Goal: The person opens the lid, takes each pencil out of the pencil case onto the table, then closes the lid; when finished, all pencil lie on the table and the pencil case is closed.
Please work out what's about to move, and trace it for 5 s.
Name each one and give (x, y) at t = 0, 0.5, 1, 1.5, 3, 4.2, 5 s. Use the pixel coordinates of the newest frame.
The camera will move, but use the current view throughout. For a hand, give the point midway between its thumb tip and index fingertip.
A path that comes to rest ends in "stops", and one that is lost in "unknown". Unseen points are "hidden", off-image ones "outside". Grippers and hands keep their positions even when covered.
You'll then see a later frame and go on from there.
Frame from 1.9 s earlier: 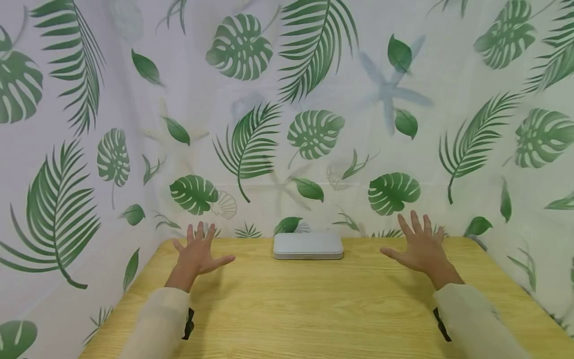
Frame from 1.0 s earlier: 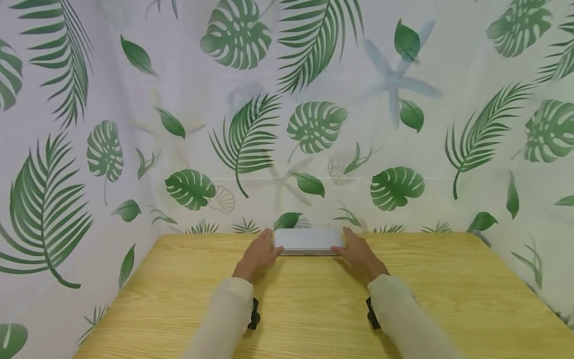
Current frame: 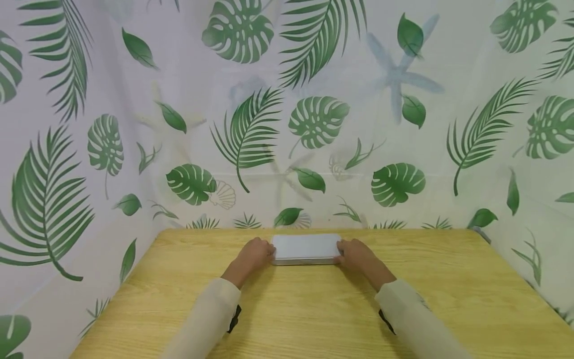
silver metal pencil case: (307, 249) (305, 266) (306, 282) (298, 283) (296, 283) (308, 276) (308, 276)
left hand: (281, 251) (280, 268) (275, 286) (283, 274) (287, 269) (285, 264) (285, 265)
right hand: (343, 252) (346, 270) (349, 284) (330, 276) (320, 274) (318, 241) (333, 268)

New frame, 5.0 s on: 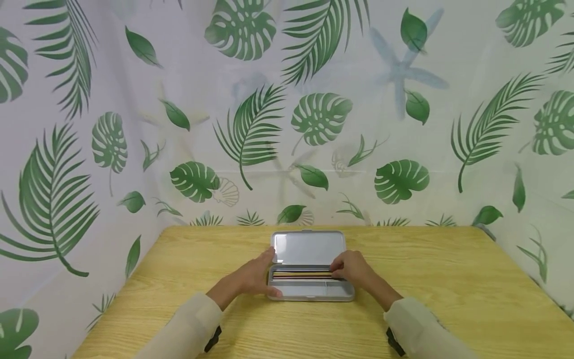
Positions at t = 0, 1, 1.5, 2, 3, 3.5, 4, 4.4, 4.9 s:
yellow pencil: (305, 275) (366, 262) (384, 272) stops
red pencil: hidden (308, 277) (308, 277) (308, 277) (303, 277) (304, 270) (338, 245) (375, 253) (395, 273)
right hand: (336, 265) (371, 256) (389, 275) (381, 265) (336, 270) (336, 267) (353, 254) (380, 258) (396, 272)

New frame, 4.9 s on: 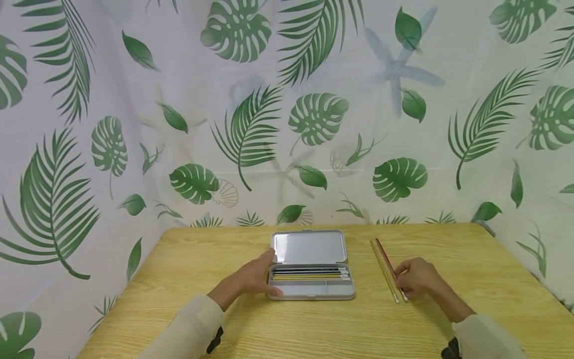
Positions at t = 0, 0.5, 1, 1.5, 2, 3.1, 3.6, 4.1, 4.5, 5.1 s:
yellow pencil: hidden hidden hidden (301, 276) (301, 277) (366, 259) (399, 264) (397, 270) (393, 266) (393, 266)

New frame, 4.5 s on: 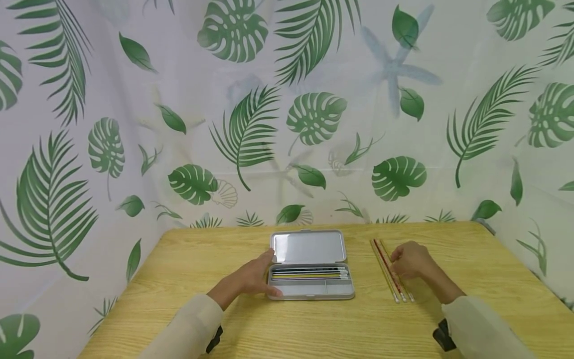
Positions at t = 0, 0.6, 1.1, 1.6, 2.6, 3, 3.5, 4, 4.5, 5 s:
black pencil: hidden (302, 271) (301, 270) (301, 269) (353, 255) (385, 267) (391, 282) (380, 295) stops
right hand: (390, 259) (338, 258) (333, 265) (333, 265) (363, 251) (390, 256) (403, 269) (394, 259) (346, 253) (332, 265)

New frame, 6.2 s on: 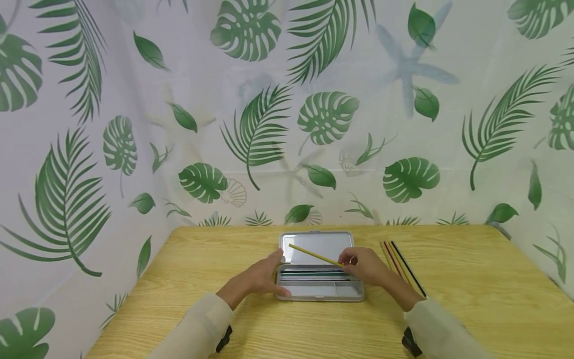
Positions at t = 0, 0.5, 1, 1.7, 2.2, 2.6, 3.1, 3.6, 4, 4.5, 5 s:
yellow pencil: (323, 258) (356, 243) (413, 262) (428, 273) stops
dark blue pencil: hidden hidden hidden hidden hidden hidden hidden (309, 277) (309, 277) (309, 277) (325, 252)
right hand: (347, 259) (371, 251) (405, 255) (426, 271) (419, 265) (375, 253) (348, 264) (341, 271) (341, 272) (340, 271) (347, 257)

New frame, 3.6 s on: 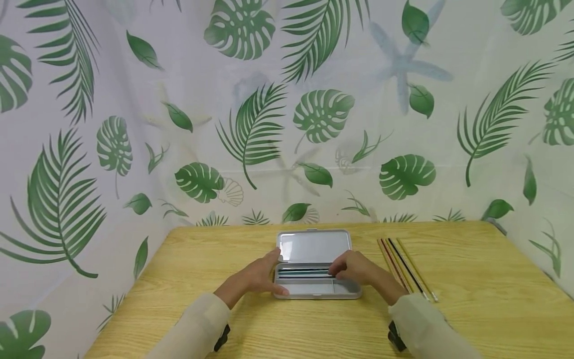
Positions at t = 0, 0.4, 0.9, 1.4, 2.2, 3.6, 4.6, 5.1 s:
dark blue pencil: (307, 275) (307, 275) (307, 276) (322, 250) (383, 253) (425, 271) stops
right hand: (339, 269) (338, 270) (338, 269) (344, 255) (389, 255) (410, 256) (338, 269) (335, 272)

